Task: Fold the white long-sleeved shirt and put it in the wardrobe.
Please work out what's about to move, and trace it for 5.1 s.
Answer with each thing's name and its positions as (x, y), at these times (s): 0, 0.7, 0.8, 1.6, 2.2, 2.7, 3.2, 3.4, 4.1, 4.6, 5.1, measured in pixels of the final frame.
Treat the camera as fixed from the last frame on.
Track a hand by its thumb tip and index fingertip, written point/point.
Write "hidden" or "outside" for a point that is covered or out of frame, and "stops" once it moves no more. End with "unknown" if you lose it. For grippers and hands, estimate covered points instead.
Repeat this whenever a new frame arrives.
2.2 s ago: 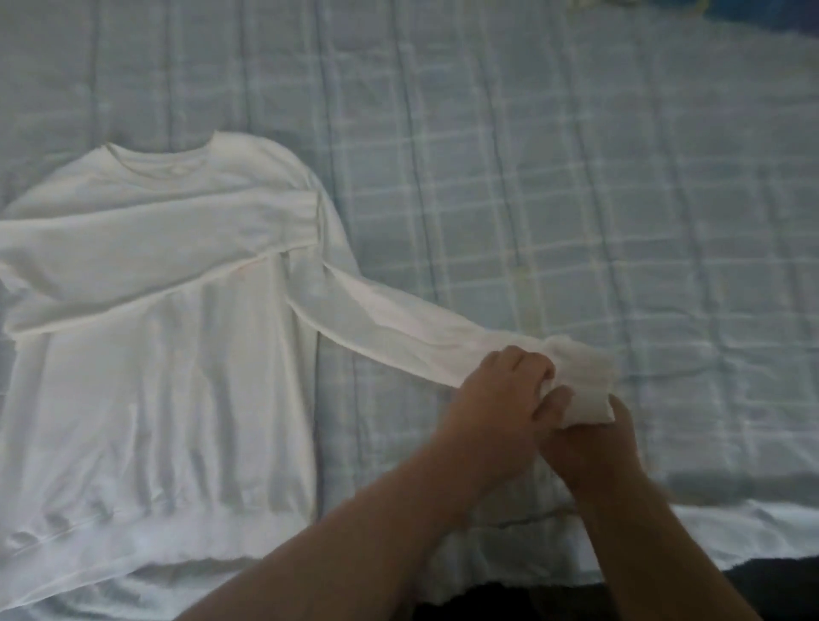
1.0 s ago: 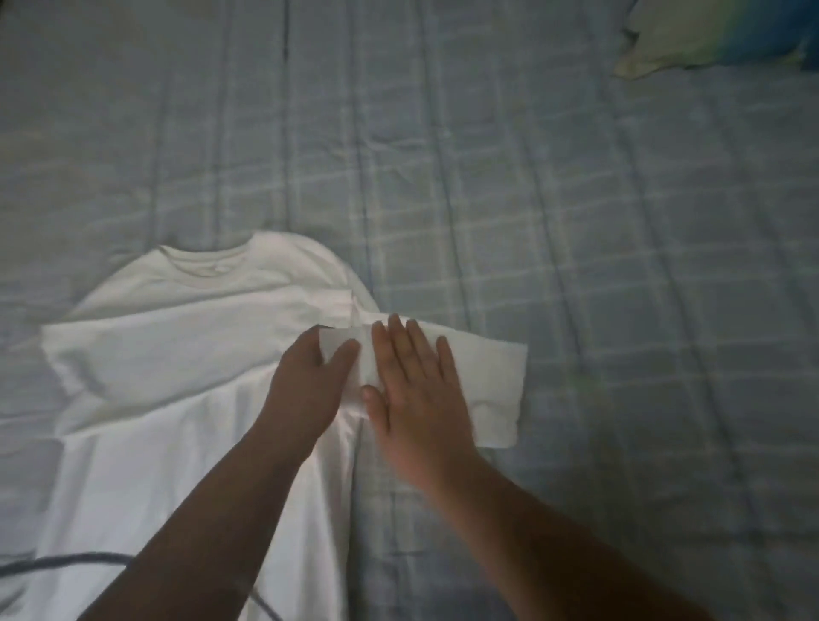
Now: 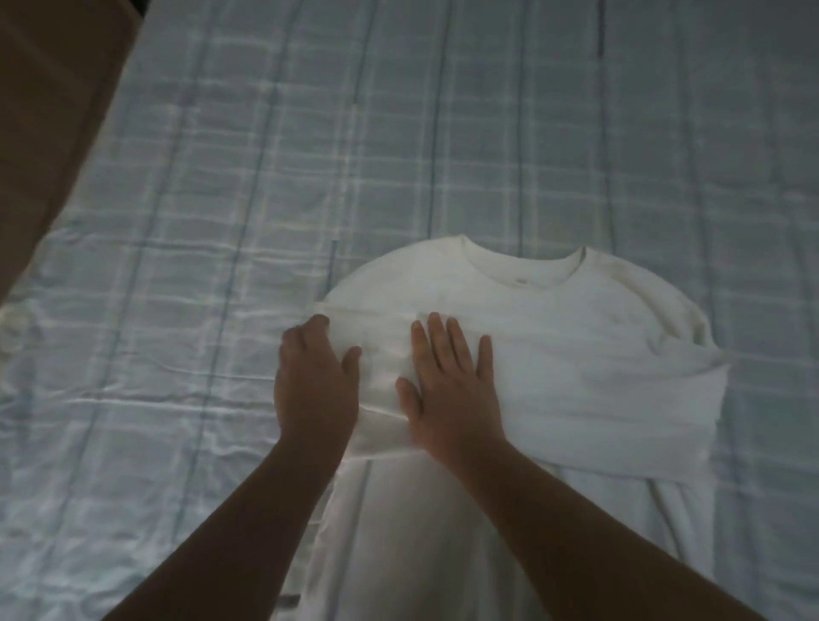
white long-sleeved shirt: (518, 448) (498, 447) (498, 449) (515, 524) (551, 611) outside outside (543, 498) (511, 428) (518, 432) (527, 439)
left hand: (353, 351)/(328, 325) (427, 377)/(422, 331) (427, 379)/(423, 333) outside/(365, 575) outside outside (275, 540)/(302, 555) (309, 362)/(334, 366) (410, 361)/(398, 317) (500, 380)/(494, 331) (449, 447)/(439, 390)
right hand: (407, 379)/(422, 328) (585, 380)/(595, 335) (583, 382)/(595, 337) outside/(621, 619) outside outside outside (767, 410)/(757, 406) (623, 358)/(631, 316) (561, 364)/(560, 319) (597, 443)/(596, 387)

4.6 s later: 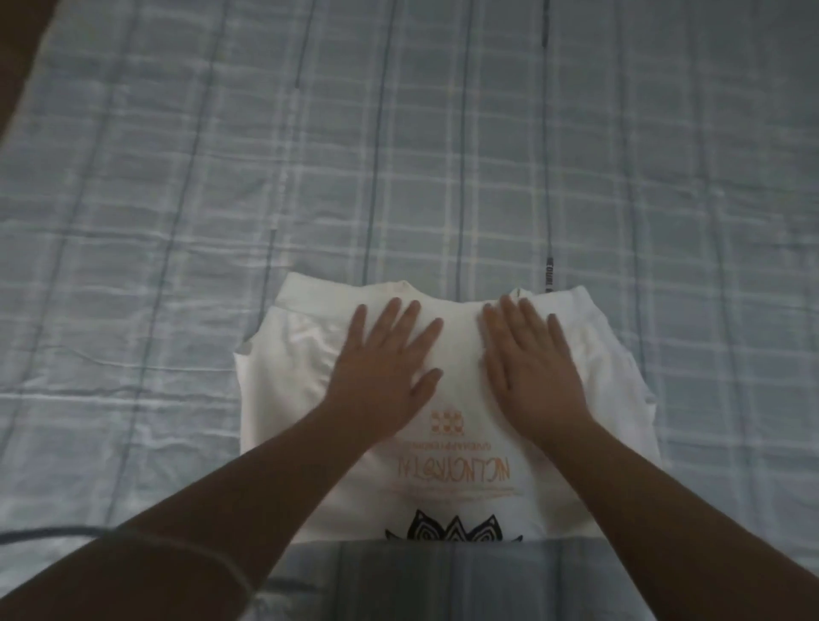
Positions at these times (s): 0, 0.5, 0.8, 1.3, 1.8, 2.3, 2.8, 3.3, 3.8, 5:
white long-sleeved shirt: (448, 416) (452, 422) (452, 416) (453, 411) (458, 410) (465, 407) (455, 414) (358, 408) (340, 396) (347, 406)
left hand: (434, 367)/(431, 319) (380, 432)/(373, 377) (344, 487)/(339, 436) (439, 346)/(442, 302) (517, 364)/(526, 334) (685, 374)/(606, 328) (629, 375)/(607, 343) (344, 327)/(367, 277) (219, 346)/(225, 310) (259, 477)/(235, 463)
right hand: (492, 350)/(494, 307) (519, 424)/(522, 371) (563, 475)/(567, 425) (464, 350)/(457, 306) (598, 416)/(599, 376) (637, 475)/(644, 464) (623, 486)/(631, 485) (304, 493)/(318, 447) (232, 473)/(242, 467) (397, 511)/(362, 448)

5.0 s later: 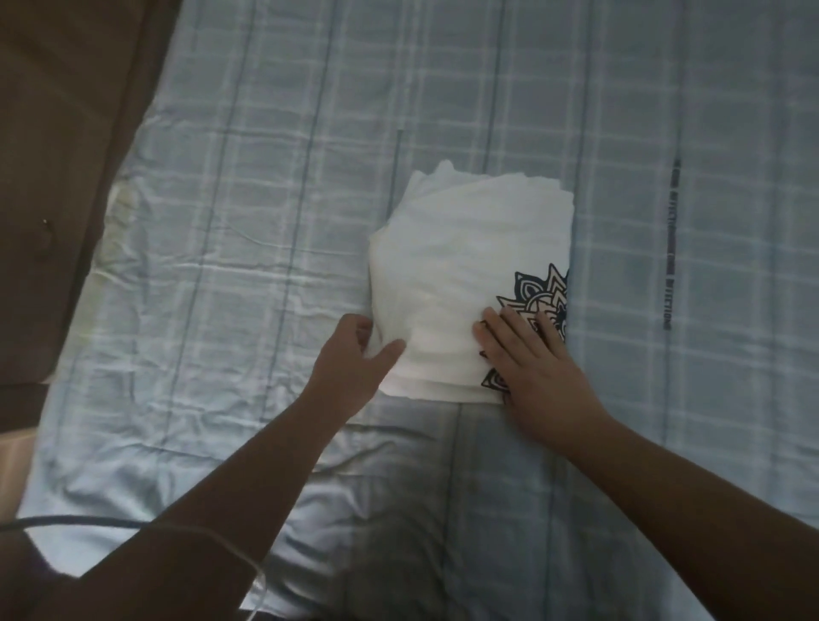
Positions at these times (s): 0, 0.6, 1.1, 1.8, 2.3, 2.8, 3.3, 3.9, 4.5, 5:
white long-sleeved shirt: (471, 288) (472, 293) (471, 293) (478, 343) (492, 302) (479, 299) (479, 301) (496, 353) hidden hidden
left hand: (399, 337)/(375, 329) (424, 361)/(411, 303) (440, 401)/(452, 315) (428, 419)/(441, 367) (427, 268)/(423, 263) (394, 240)/(391, 269) (429, 268)/(384, 280) (356, 283)/(374, 299) unknown
right hand: (513, 381)/(484, 325) (513, 403)/(507, 335) (528, 384)/(510, 327) (550, 441)/(521, 393) (622, 220)/(571, 258) (567, 272)/(568, 300) (563, 274)/(582, 295) (651, 304)/(609, 312) unknown

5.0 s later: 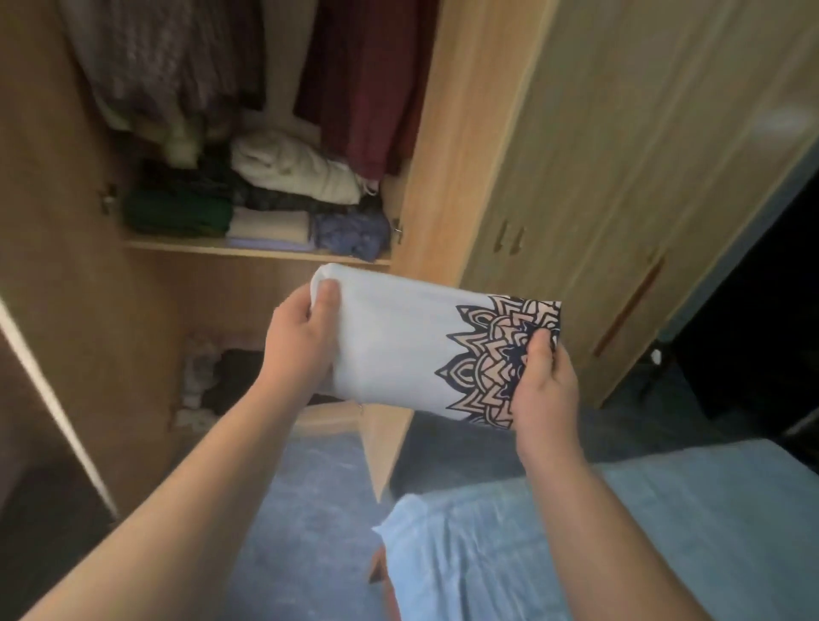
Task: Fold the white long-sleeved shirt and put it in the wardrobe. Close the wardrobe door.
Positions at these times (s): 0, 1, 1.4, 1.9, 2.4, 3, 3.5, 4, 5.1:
white long-sleeved shirt: (433, 346) (290, 208) (281, 203) (278, 223) (273, 216) (266, 212) stops
wooden wardrobe door: (454, 179) (454, 179) (454, 179) (454, 179) (454, 179) (454, 179) (454, 179) (453, 188) (311, 118)
left hand: (329, 281)/(347, 304) (229, 168)/(229, 179) (231, 167)/(231, 185) (242, 190)/(227, 205) (278, 209)/(275, 202) (301, 199)/(299, 190) (416, 287)/(419, 271) (409, 280)/(412, 267) (244, 215)/(247, 201)
right hand: (541, 326)/(522, 326) (339, 186)/(338, 192) (322, 179)/(323, 189) (312, 205)/(322, 220) (286, 208)/(289, 206) (317, 207)/(323, 198) (426, 294)/(435, 283) (446, 283)/(455, 265) (269, 227)/(285, 190)

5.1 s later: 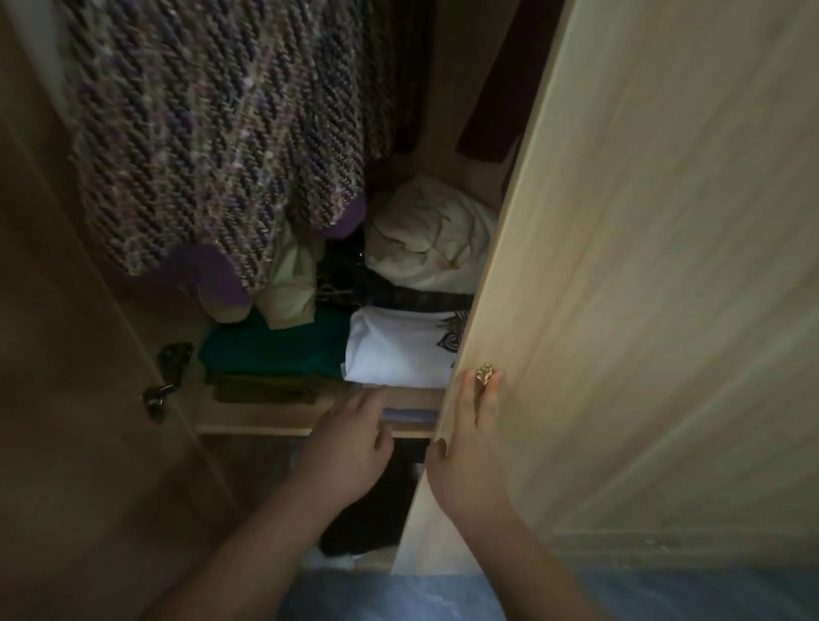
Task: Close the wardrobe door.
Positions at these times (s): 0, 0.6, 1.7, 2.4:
wooden wardrobe door: (70, 423) (70, 423) (197, 385) (281, 269)
left hand: (388, 425)/(395, 388) outside outside (427, 453)/(436, 372)
right hand: (436, 446)/(475, 371) (365, 619)/(359, 532) outside (504, 475)/(503, 421)

